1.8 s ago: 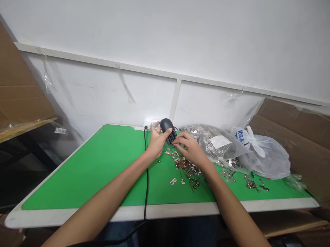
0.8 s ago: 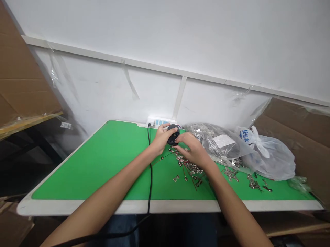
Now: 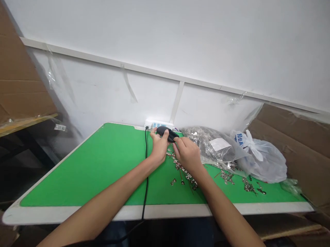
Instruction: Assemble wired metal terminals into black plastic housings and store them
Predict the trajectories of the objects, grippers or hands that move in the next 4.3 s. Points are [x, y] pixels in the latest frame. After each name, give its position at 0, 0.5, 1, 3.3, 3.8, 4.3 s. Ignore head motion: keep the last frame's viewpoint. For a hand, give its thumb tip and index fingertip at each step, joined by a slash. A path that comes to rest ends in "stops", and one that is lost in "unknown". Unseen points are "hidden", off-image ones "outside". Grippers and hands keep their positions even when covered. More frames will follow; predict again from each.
black plastic housing: [167, 134] [170, 128] [169, 127] hidden hidden hidden
black plastic housing: hidden hidden hidden outside [268, 221] [252, 184]
right hand: [174, 143]/[173, 141] [183, 139]/[180, 137] [183, 138]/[179, 135] outside unknown

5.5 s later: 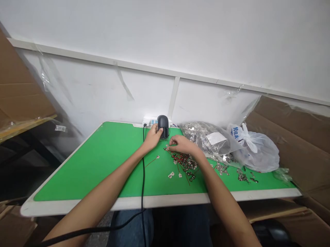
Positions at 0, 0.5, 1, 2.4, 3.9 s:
black plastic housing: [163, 126] [157, 129] [156, 128] [165, 135] [168, 134]
metal terminal with red wire: hidden [167, 150] [170, 135] [168, 131] hidden
left hand: [163, 128]/[162, 127] [155, 125]/[157, 127] [155, 121]/[160, 128] [168, 128]/[168, 137] [167, 128]/[168, 138]
right hand: [169, 149]/[171, 148] [168, 153]/[168, 152] [175, 138]/[174, 140] [169, 137]/[169, 139] [168, 139]/[168, 141]

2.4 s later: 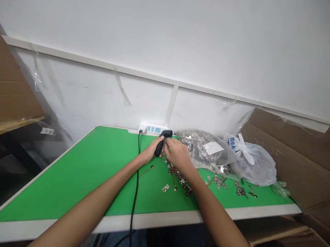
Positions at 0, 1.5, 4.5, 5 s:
black plastic housing: [162, 143] [165, 142] [164, 149] [162, 140]
right hand: [166, 145]/[166, 147] [165, 147]/[164, 150] [164, 156]/[164, 150] [167, 148]/[164, 142]

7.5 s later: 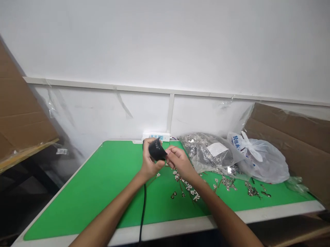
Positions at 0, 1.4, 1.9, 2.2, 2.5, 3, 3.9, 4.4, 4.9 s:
black plastic housing: [157, 150] [160, 154] [161, 155] [161, 156] [166, 153] [166, 155] [167, 151] [162, 158] [163, 165]
metal terminal with red wire: hidden hidden hidden [161, 147] [165, 148] [165, 147] [167, 148] [162, 157] hidden
left hand: [160, 161]/[157, 143] [152, 143]/[161, 150] unknown
right hand: [166, 149]/[167, 157] [161, 156]/[162, 162] [157, 179]/[159, 157] [164, 166]/[161, 157] [171, 160]/[163, 156] [171, 160]/[166, 156] [171, 158]/[168, 147] [165, 170]/[169, 148] [165, 157]/[168, 161]

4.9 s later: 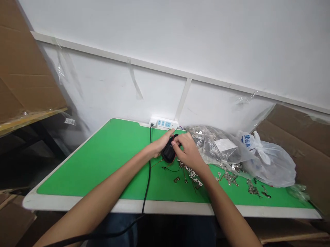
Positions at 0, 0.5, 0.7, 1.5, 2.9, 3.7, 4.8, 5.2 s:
black plastic housing: [170, 150] [172, 144] [173, 143] [174, 143] [174, 143] [175, 143] [172, 139] [173, 142]
left hand: [177, 129]/[178, 140] [177, 131]/[179, 138] [177, 130]/[179, 134] [177, 129]/[179, 133] [177, 129]/[178, 133] [177, 130]/[179, 132] [172, 123]/[176, 126] [176, 125]/[181, 129]
right hand: [173, 142]/[176, 146] [176, 139]/[177, 143] [177, 138]/[177, 143] [177, 139]/[178, 144] [177, 140]/[176, 140] [176, 139]/[183, 125] [176, 137]/[175, 136] [175, 138]/[175, 136]

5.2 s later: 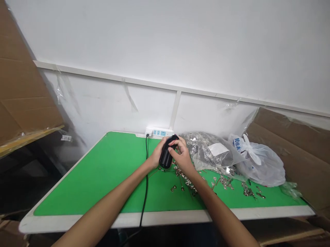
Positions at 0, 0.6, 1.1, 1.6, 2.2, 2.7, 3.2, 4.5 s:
black plastic housing: [168, 152] [168, 152] [168, 153] [167, 152] [173, 140] [177, 139] [177, 137] [169, 133]
left hand: [169, 136]/[174, 139] [167, 138]/[173, 139] [166, 138]/[173, 139] [166, 136]/[174, 138] [165, 133]/[165, 136] [168, 139]/[166, 136] [177, 141]/[174, 150] [171, 144]/[167, 139]
right hand: [169, 148]/[169, 146] [169, 147]/[169, 149] [168, 148]/[168, 148] [171, 149]/[167, 146] [177, 139]/[174, 140] [183, 136]/[180, 135] [178, 140]/[179, 132] [180, 154]/[178, 154]

